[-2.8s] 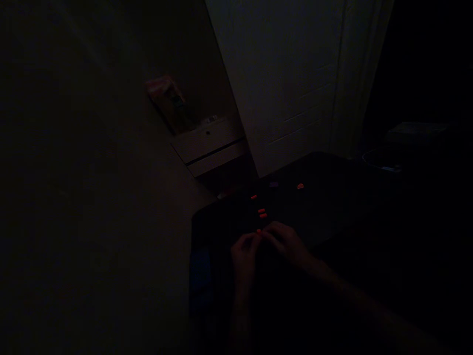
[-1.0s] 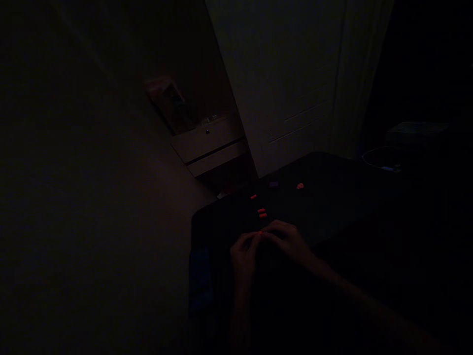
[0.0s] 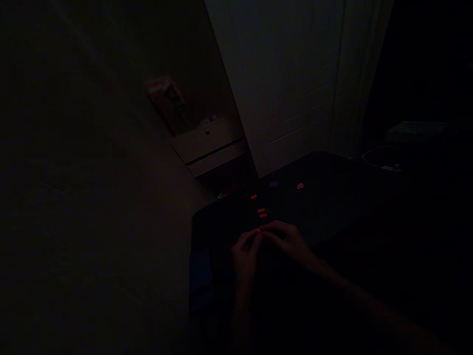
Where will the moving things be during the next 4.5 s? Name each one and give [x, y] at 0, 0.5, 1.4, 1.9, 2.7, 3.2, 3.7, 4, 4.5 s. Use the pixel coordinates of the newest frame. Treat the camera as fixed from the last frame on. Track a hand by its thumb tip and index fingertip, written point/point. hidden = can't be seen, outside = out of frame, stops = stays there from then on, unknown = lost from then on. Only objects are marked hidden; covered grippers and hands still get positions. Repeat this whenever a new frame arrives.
small orange clay piece: [259, 231] [258, 232] [260, 233] [260, 233] [259, 238] [260, 240] [260, 239] [261, 236] [262, 235]
left hand: [261, 235]/[260, 231] [260, 235]/[259, 231] [260, 236]/[258, 232] [262, 236]/[259, 231] [267, 239]/[266, 236] [267, 239]/[268, 239] [267, 239]/[269, 238] [267, 239]/[267, 238] [264, 237]/[264, 237]

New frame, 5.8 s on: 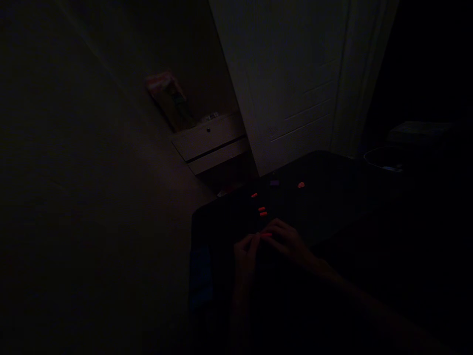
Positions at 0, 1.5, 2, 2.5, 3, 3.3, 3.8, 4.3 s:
left hand: [260, 234]/[264, 244] [258, 233]/[258, 232] [259, 233]/[259, 232] [258, 233]/[256, 230] [257, 234]/[257, 232] stops

